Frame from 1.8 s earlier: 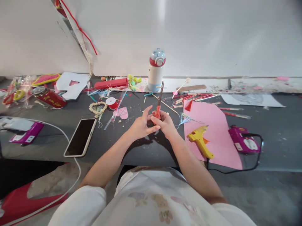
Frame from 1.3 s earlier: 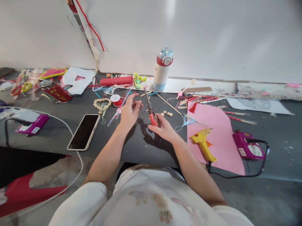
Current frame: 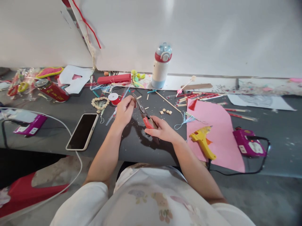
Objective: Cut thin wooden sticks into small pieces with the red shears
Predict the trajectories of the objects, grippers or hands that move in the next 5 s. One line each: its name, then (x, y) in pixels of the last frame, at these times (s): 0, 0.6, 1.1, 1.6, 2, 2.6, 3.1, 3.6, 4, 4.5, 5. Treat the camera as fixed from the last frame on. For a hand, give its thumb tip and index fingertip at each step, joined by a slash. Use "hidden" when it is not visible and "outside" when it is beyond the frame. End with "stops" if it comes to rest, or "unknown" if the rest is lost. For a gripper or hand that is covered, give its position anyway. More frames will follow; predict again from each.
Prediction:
red-handled shears: (145, 117) (152, 110) (151, 109) (148, 113) (146, 115) (144, 118) (151, 112) (149, 111) (149, 111) (149, 113) (145, 116)
short thin wooden stick: (138, 98) (149, 92) (147, 92) (144, 94) (141, 96) (139, 98) (146, 93) (145, 94) (145, 94) (143, 96) (141, 97)
left hand: (136, 99)/(135, 106) (158, 112)/(159, 113) (159, 113)/(155, 117) (147, 103)/(150, 105) (136, 99)/(136, 100) (134, 101)/(131, 108) (148, 105)/(150, 105) (158, 116)/(157, 111) (158, 117)/(156, 112) (144, 101)/(141, 97) (138, 100)/(138, 102)
right hand: (144, 130)/(150, 126) (148, 120)/(149, 118) (146, 120)/(149, 121) unknown

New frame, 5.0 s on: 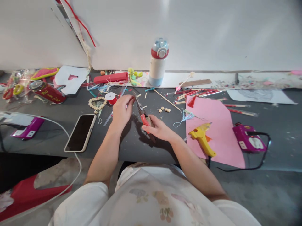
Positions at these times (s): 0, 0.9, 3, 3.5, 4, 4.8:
red-handled shears: (143, 115) (147, 112) (144, 116) (145, 115) (146, 114) (148, 110)
short thin wooden stick: (138, 96) (142, 93) (140, 97) (139, 98) (141, 95) (144, 92)
left hand: (135, 99)/(135, 101) (140, 101)/(144, 102) (136, 99)/(137, 102) (135, 100)/(135, 105) (143, 103)/(145, 110) (153, 115)/(151, 117)
right hand: (141, 126)/(150, 125) (144, 121)/(149, 121) (142, 126)/(148, 126) unknown

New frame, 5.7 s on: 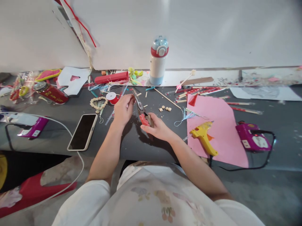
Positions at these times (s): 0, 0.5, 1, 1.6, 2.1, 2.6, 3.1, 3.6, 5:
red-handled shears: (143, 114) (141, 117) (147, 111) (145, 110) (145, 110) (146, 110) (146, 110) hidden (148, 109)
short thin wooden stick: (138, 95) (136, 98) (143, 91) (141, 92) (141, 92) (141, 92) (141, 92) (138, 93) hidden
left hand: (134, 99)/(136, 100) (132, 100)/(129, 109) (140, 103)/(144, 101) (153, 117)/(153, 112) (153, 121)/(153, 112) (154, 120)/(152, 114) (154, 118)/(153, 113) (135, 98)/(134, 96) (153, 116)/(153, 109)
right hand: (140, 127)/(147, 121) (139, 133)/(144, 122) (143, 120)/(147, 119) (141, 123)/(142, 111) (142, 124)/(142, 118) (142, 124)/(142, 109) (142, 123)/(141, 117) unknown

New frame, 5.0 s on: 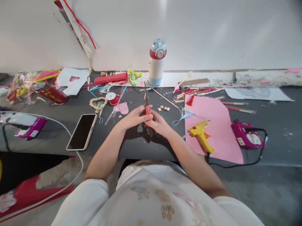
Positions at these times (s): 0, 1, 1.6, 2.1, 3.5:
red-handled shears: (147, 108) (147, 108) (146, 111) (142, 115) (148, 106)
short thin wooden stick: hidden (143, 90) (141, 91) (136, 96) hidden
left hand: (152, 115)/(152, 108) (154, 116)/(154, 112) (138, 98)/(137, 94) (133, 98)/(134, 102) (154, 114)/(156, 107)

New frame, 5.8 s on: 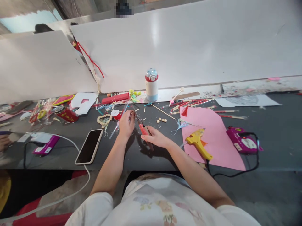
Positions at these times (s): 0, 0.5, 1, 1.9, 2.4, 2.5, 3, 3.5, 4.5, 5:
red-handled shears: (142, 127) (141, 129) (143, 127) (145, 123) (147, 121) (147, 121) (147, 121) (151, 121) (151, 122) (153, 117)
short thin wooden stick: (136, 110) (136, 112) hidden hidden hidden hidden hidden (145, 119) stops
left hand: (134, 113)/(136, 115) (133, 112)/(132, 122) (142, 116)/(146, 117) (154, 125)/(151, 127) (153, 123)/(153, 127) (153, 123)/(153, 127) (152, 122)/(151, 128) (139, 118)/(139, 118) (119, 111)/(114, 110) (117, 106)/(112, 105)

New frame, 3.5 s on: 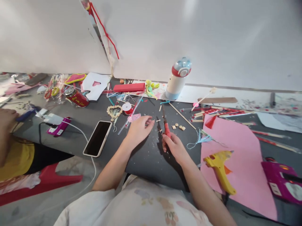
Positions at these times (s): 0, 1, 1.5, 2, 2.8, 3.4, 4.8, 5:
red-handled shears: (167, 127) (166, 127) (170, 123) (193, 119) (200, 121) (199, 120) (186, 120) (185, 120)
left hand: (154, 122)/(153, 119) (130, 103)/(125, 100) (129, 98)/(124, 95) (167, 133)/(166, 129) (154, 128)/(155, 126) (161, 133)/(161, 131) (159, 127)/(158, 129) (157, 126)/(157, 127)
right hand: (162, 133)/(164, 138) (163, 133)/(162, 139) (166, 129)/(166, 136) (185, 120)/(183, 127) (196, 117)/(191, 125) (194, 118)/(189, 125) (179, 123)/(180, 128) (179, 124)/(178, 128)

